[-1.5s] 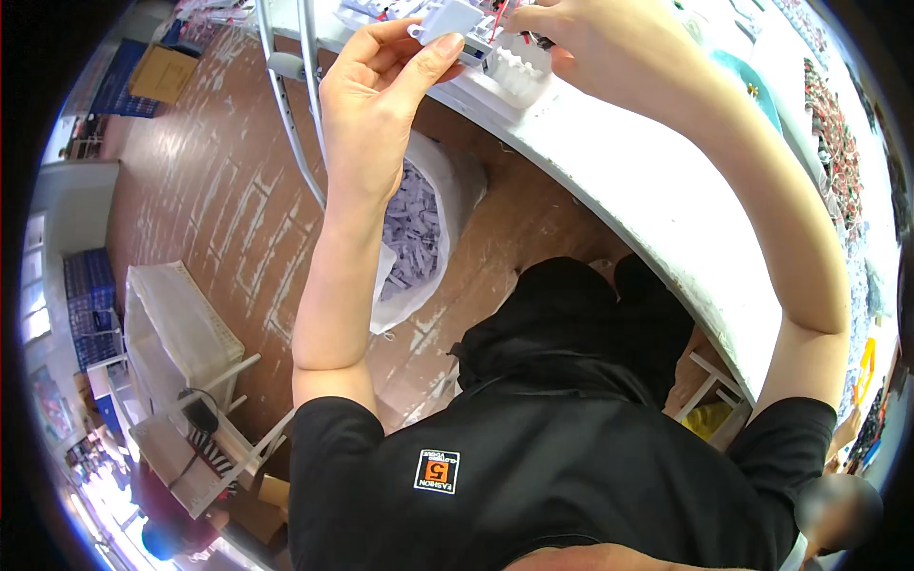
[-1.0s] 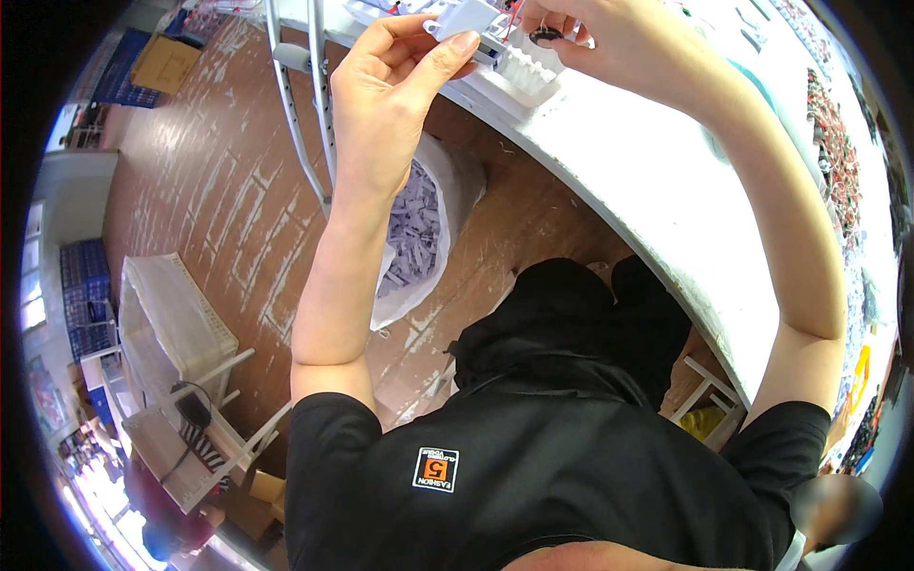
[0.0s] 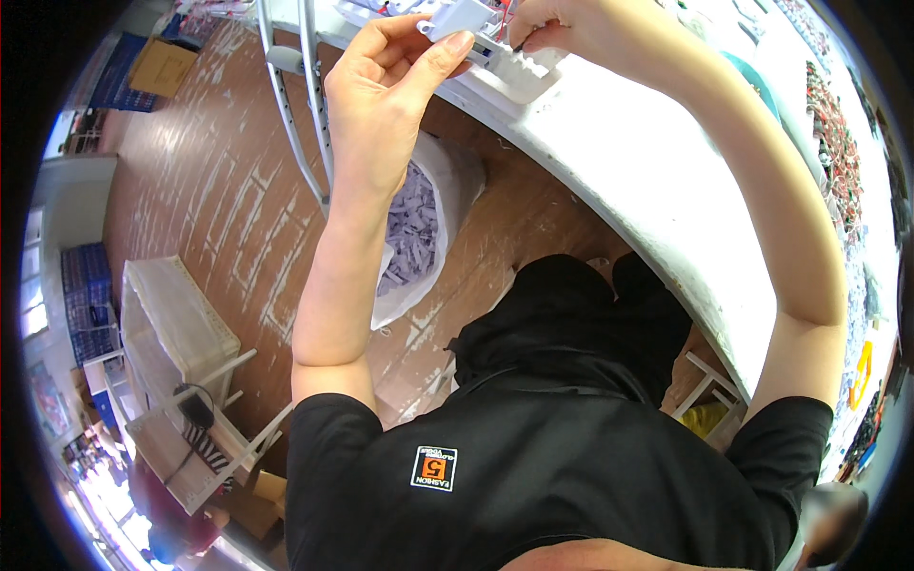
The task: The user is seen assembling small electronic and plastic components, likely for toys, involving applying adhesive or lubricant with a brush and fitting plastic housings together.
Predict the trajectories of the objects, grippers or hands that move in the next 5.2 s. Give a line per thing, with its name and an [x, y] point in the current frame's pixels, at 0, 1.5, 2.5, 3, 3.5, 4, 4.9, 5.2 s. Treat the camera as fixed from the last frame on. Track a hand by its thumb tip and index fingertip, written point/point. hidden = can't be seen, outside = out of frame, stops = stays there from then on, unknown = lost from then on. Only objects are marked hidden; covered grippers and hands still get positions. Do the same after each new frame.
assembled lavender gearbox with wires: [460, 23] [458, 32] outside [425, 8] [418, 12] [433, 7] outside outside
left hand: [462, 42]/[445, 18] [457, 46]/[439, 28] [437, 21]/[415, 5] [437, 30]/[415, 14] unknown
right hand: [539, 44]/[529, 38] [533, 23]/[506, 14] [528, 48]/[531, 36] [528, 38]/[512, 26] [525, 39]/[512, 36] [508, 36]/[506, 25] [524, 34]/[517, 25] [524, 30]/[518, 23]

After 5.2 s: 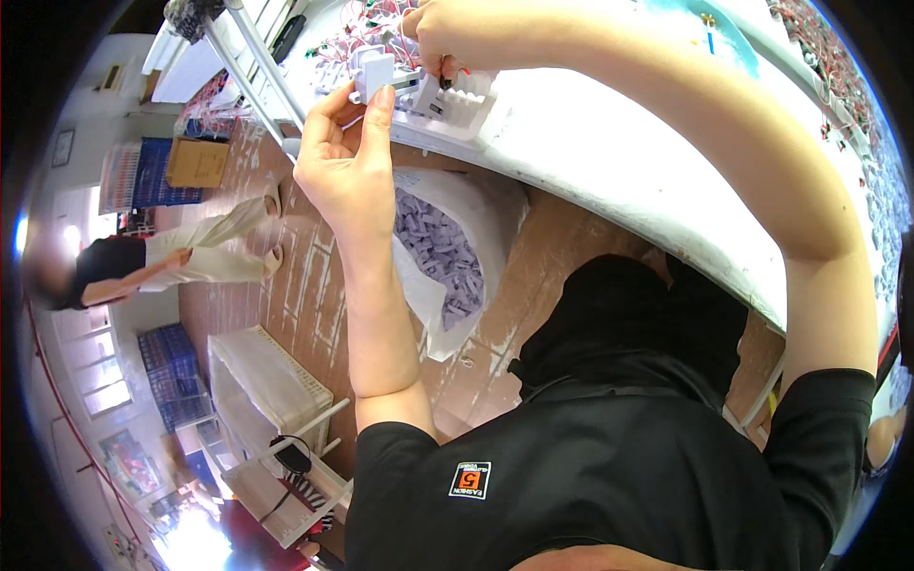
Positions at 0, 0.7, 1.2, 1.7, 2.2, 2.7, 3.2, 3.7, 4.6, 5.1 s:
assembled lavender gearbox with wires: [377, 73] [393, 72] [433, 84] [444, 93] [449, 99] [446, 95] [443, 109] [441, 88] [443, 88] [444, 95]
left hand: [387, 93]/[362, 81] [401, 93]/[373, 75] [435, 104]/[416, 83] [453, 110]/[437, 94] [445, 101]/[427, 85] [461, 94]/[457, 72] [459, 114]/[442, 90] [446, 104]/[422, 95] [444, 104]/[422, 92] [448, 97]/[428, 93]
right hand: [462, 67]/[457, 61] [493, 66]/[498, 59] [583, 232]/[581, 219] [640, 324]/[632, 311] [658, 328]/[642, 321] [656, 324]/[637, 317] [481, 101]/[463, 88] [477, 63]/[484, 50] [446, 61]/[450, 53] [650, 266]/[624, 252]

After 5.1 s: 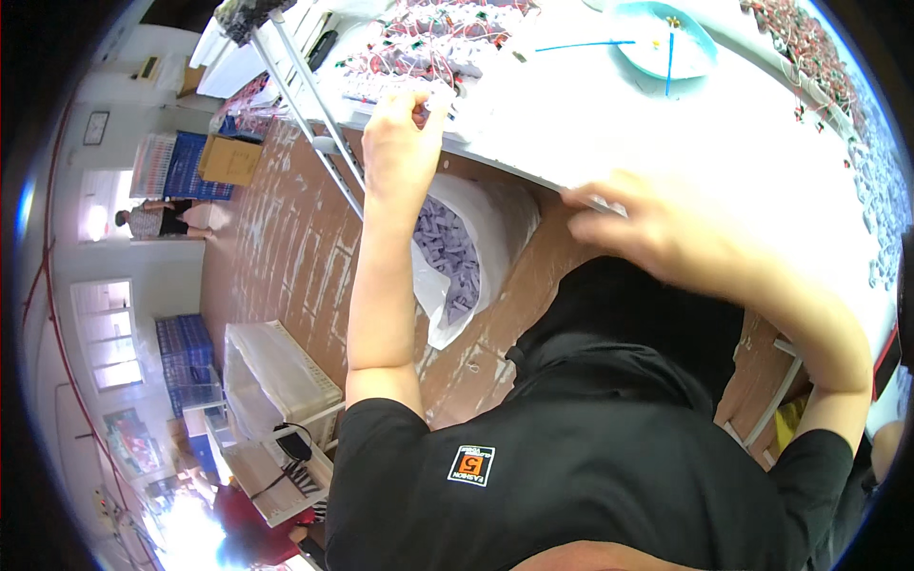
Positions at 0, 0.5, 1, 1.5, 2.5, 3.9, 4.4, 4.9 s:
open lavender gearbox housing half: hidden hidden hidden hidden [869, 215] [781, 236] [783, 243] [784, 233]
blue paintbrush: [591, 44] [591, 44] [591, 44] [591, 44] [591, 44] [591, 44] [633, 13] [796, 160]
left hand: [442, 103]/[427, 100] [438, 107]/[423, 99] [441, 107]/[418, 93] [592, 220]/[594, 205] [666, 185]/[681, 168] [556, 62]/[546, 56] outside/[608, 1] [777, 124]/[770, 136]
right hand: [603, 231]/[577, 218] [642, 342]/[624, 328] [642, 361]/[631, 350] [659, 343]/[654, 329] [873, 237]/[876, 225] [781, 260]/[791, 225] [785, 263]/[793, 229] [786, 257]/[798, 234]

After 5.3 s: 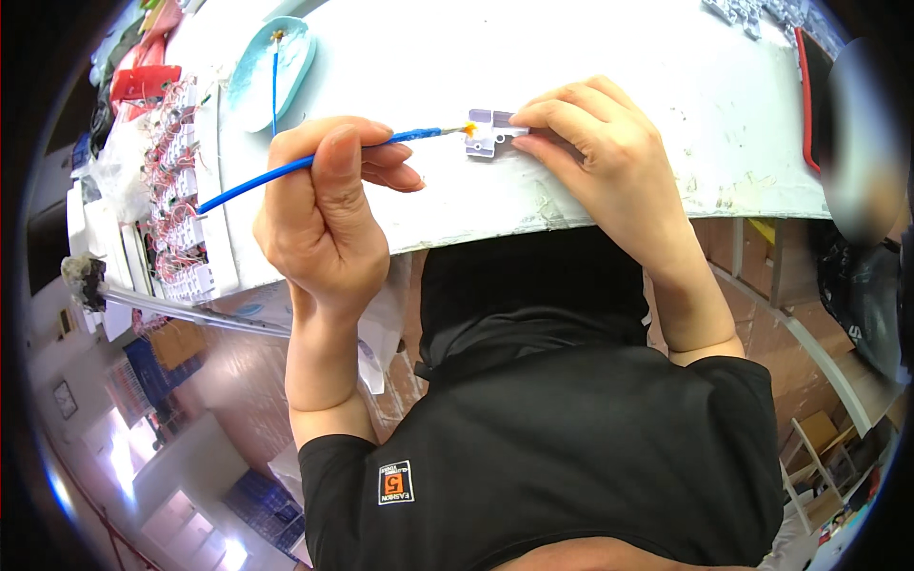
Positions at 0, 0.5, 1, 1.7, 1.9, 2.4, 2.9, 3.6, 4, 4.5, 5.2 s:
blue paintbrush: [331, 156] [352, 154] [360, 163] [176, 184] [226, 154] stops
small motor with wires, switch and speaker: hidden hidden hidden hidden hidden hidden hidden hidden outside [527, 113] [483, 122]
left hand: [342, 141]/[366, 129] [384, 136]/[396, 129] [399, 141]/[404, 133] [157, 216]/[180, 178] [203, 176]/[222, 156] [300, 188]/[289, 165] [297, 188]/[276, 163] [303, 184]/[282, 160] [308, 186]/[290, 160] [498, 150]/[480, 94] [479, 141]/[480, 99]
right hand: [528, 143]/[532, 126] [524, 140]/[540, 132] [527, 143]/[541, 136] [534, 150]/[531, 118] [561, 54]/[558, 21] outside outside unknown

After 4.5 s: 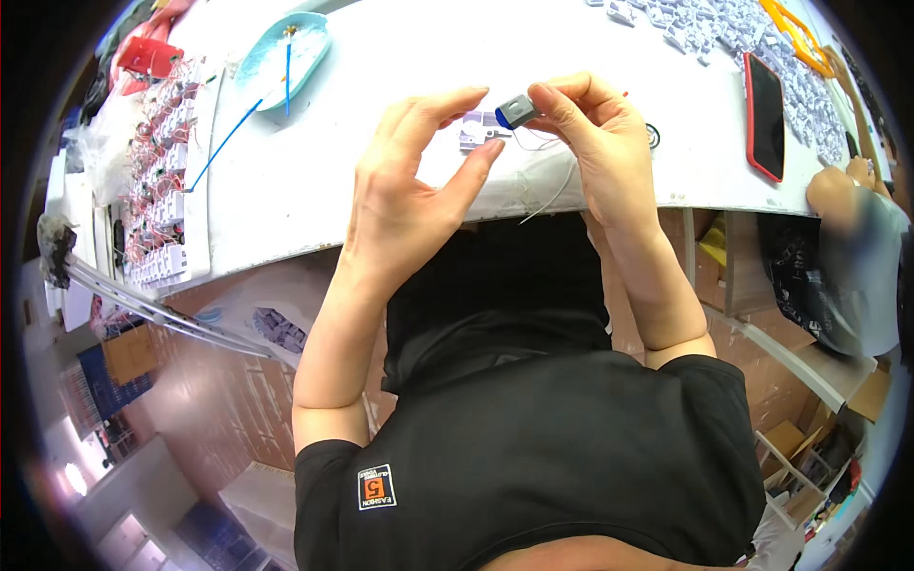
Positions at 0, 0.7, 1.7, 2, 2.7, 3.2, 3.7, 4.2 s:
open lavender gearbox housing half: [477, 131] [477, 131] [477, 131] [477, 131] [477, 131] [477, 131] [472, 140] [465, 147]
small motor with wires, switch and speaker: [517, 111] [482, 115] [471, 139] [456, 159] [460, 165] [495, 142] [494, 120] [481, 135]
left hand: [490, 141]/[484, 90] [478, 129]/[480, 97] [460, 160]/[461, 115] [442, 165]/[454, 136] [429, 161]/[448, 147] [469, 143]/[476, 122] [467, 167]/[465, 117] [460, 174]/[454, 130]
right hand: [537, 90]/[530, 93] [504, 126]/[486, 100] [498, 150]/[483, 116] [489, 173]/[472, 143] [494, 173]/[476, 140] [509, 155]/[500, 132] [514, 127]/[503, 105] [506, 147]/[493, 130]

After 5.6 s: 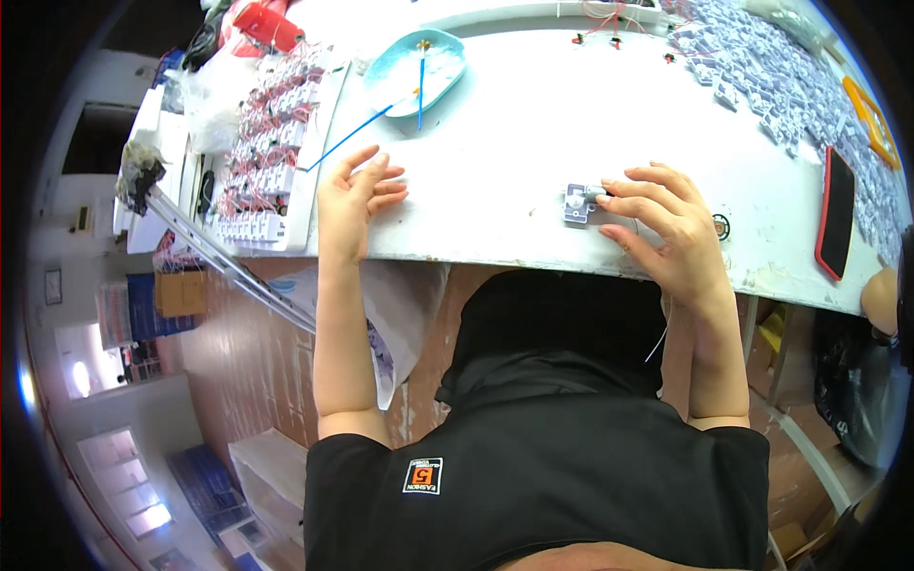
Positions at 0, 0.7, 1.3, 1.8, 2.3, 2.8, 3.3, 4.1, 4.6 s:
blue paintbrush: [357, 130] [488, 186] [509, 192] [514, 195] [523, 209] [534, 195] [509, 157] [485, 206] [503, 166]
left hand: [384, 160]/[386, 157] [463, 176]/[494, 170] [528, 189]/[526, 183] [521, 185]/[522, 178] [552, 210]/[540, 193] [560, 194]/[544, 184] [484, 142]/[500, 153] [479, 197]/[498, 197] [486, 144]/[506, 161]

